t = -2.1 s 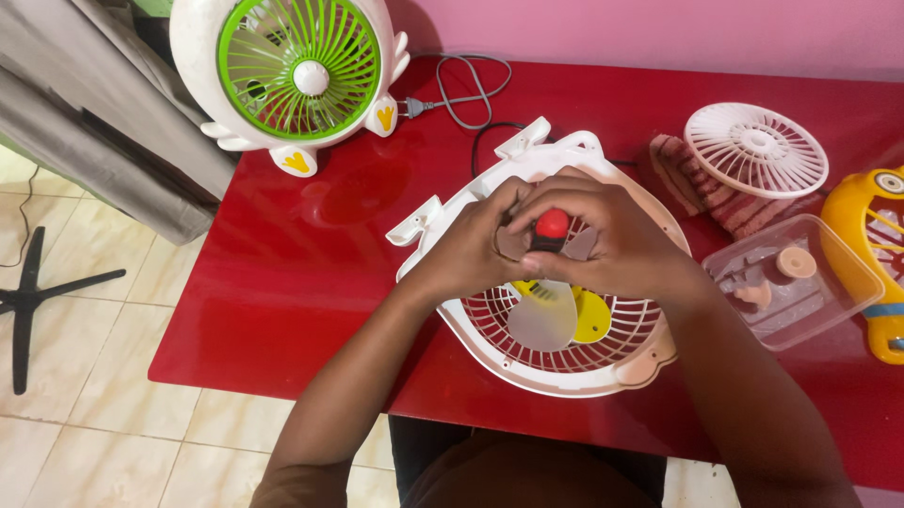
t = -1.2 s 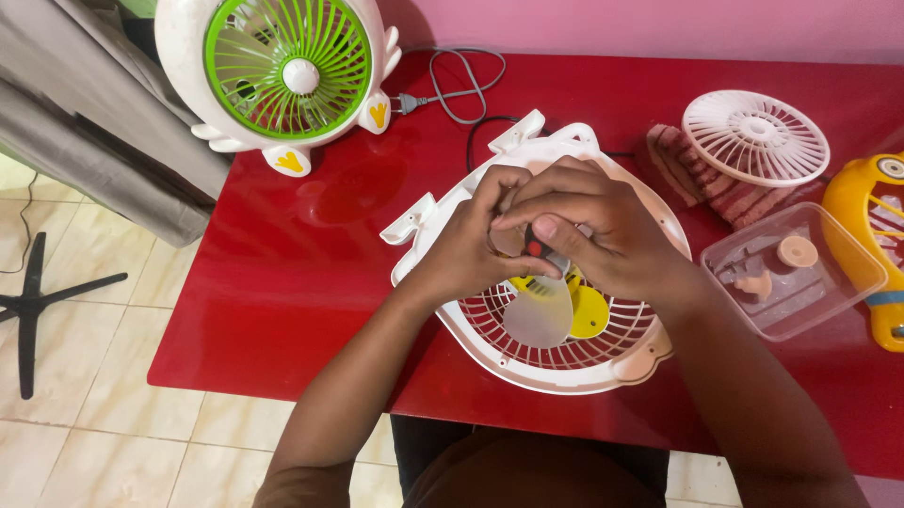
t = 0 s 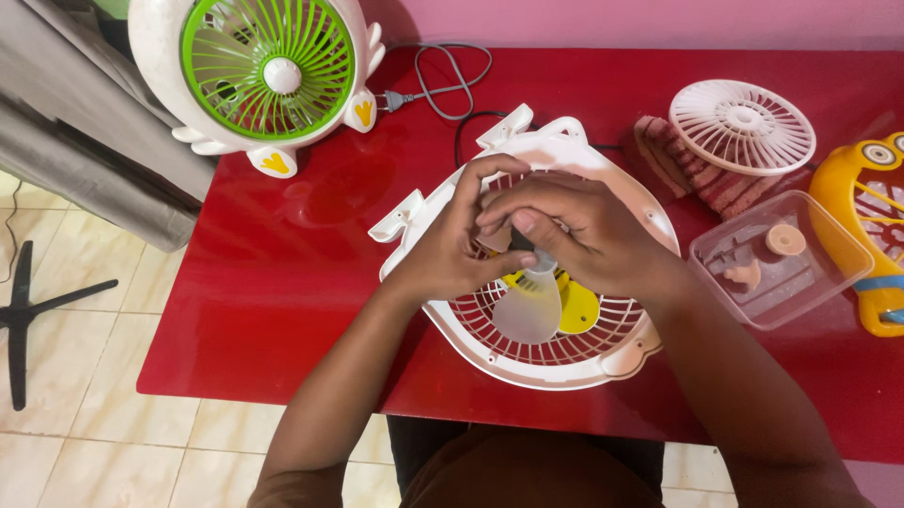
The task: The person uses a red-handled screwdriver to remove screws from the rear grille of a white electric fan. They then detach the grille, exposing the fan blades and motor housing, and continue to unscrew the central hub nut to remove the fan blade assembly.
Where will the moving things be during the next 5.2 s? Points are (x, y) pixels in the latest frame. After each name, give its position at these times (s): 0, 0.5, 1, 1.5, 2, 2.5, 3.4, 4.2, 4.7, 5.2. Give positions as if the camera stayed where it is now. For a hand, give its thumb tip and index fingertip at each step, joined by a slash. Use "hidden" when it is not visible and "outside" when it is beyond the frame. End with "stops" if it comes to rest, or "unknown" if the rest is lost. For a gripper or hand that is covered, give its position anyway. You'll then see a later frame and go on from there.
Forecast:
red and black handled screwdriver: (524, 238) (530, 219) (523, 214) (525, 223) (525, 224) (525, 217) (512, 218) (525, 210) stops
left hand: (536, 263)/(524, 168) (536, 261)/(522, 157) (527, 247)/(505, 150) (523, 246)/(505, 152) (523, 245)/(505, 153) (523, 248)/(512, 160) (520, 252)/(512, 160) (522, 251)/(509, 165) (520, 244)/(516, 165) (521, 239)/(514, 165)
right hand: (515, 220)/(489, 222) (516, 222)/(495, 209) (510, 228)/(491, 200) (500, 240)/(489, 201) (500, 243)/(488, 210) (504, 243)/(490, 199) (510, 244)/(493, 183) (518, 245)/(499, 169) (513, 241)/(502, 165) (513, 237)/(502, 159)

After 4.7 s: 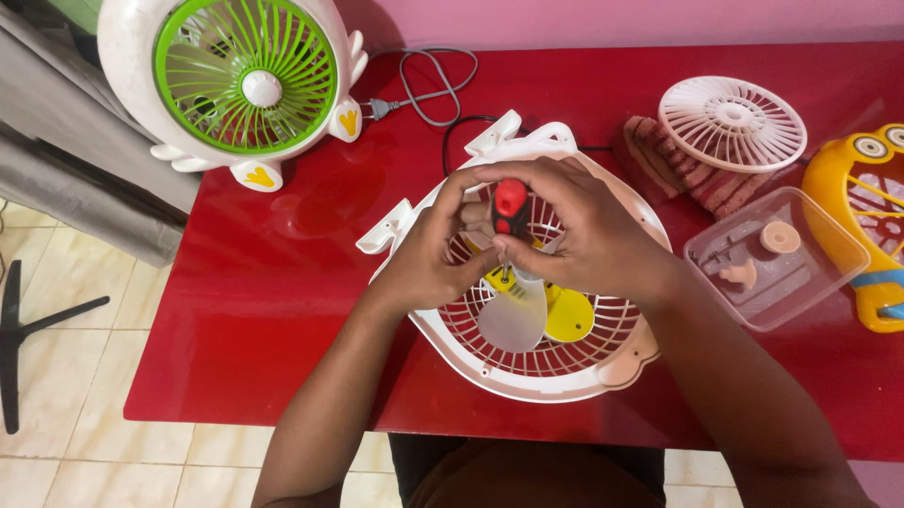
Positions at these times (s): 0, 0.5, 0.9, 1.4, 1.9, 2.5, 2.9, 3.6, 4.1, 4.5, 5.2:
left hand: (506, 252)/(499, 173) (507, 246)/(497, 173) (508, 252)/(491, 169) (517, 261)/(502, 191) (512, 253)/(504, 186) (502, 249)/(501, 195) (506, 248)/(495, 194) (506, 254)/(495, 206) stops
right hand: (498, 250)/(483, 175) (498, 246)/(481, 169) (497, 249)/(503, 168) (507, 270)/(514, 252) (511, 265)/(513, 244) (510, 268)/(512, 249) (508, 268)/(512, 249) (503, 269)/(514, 250) (501, 266)/(507, 254) (506, 270)/(505, 253) (509, 271)/(513, 253)

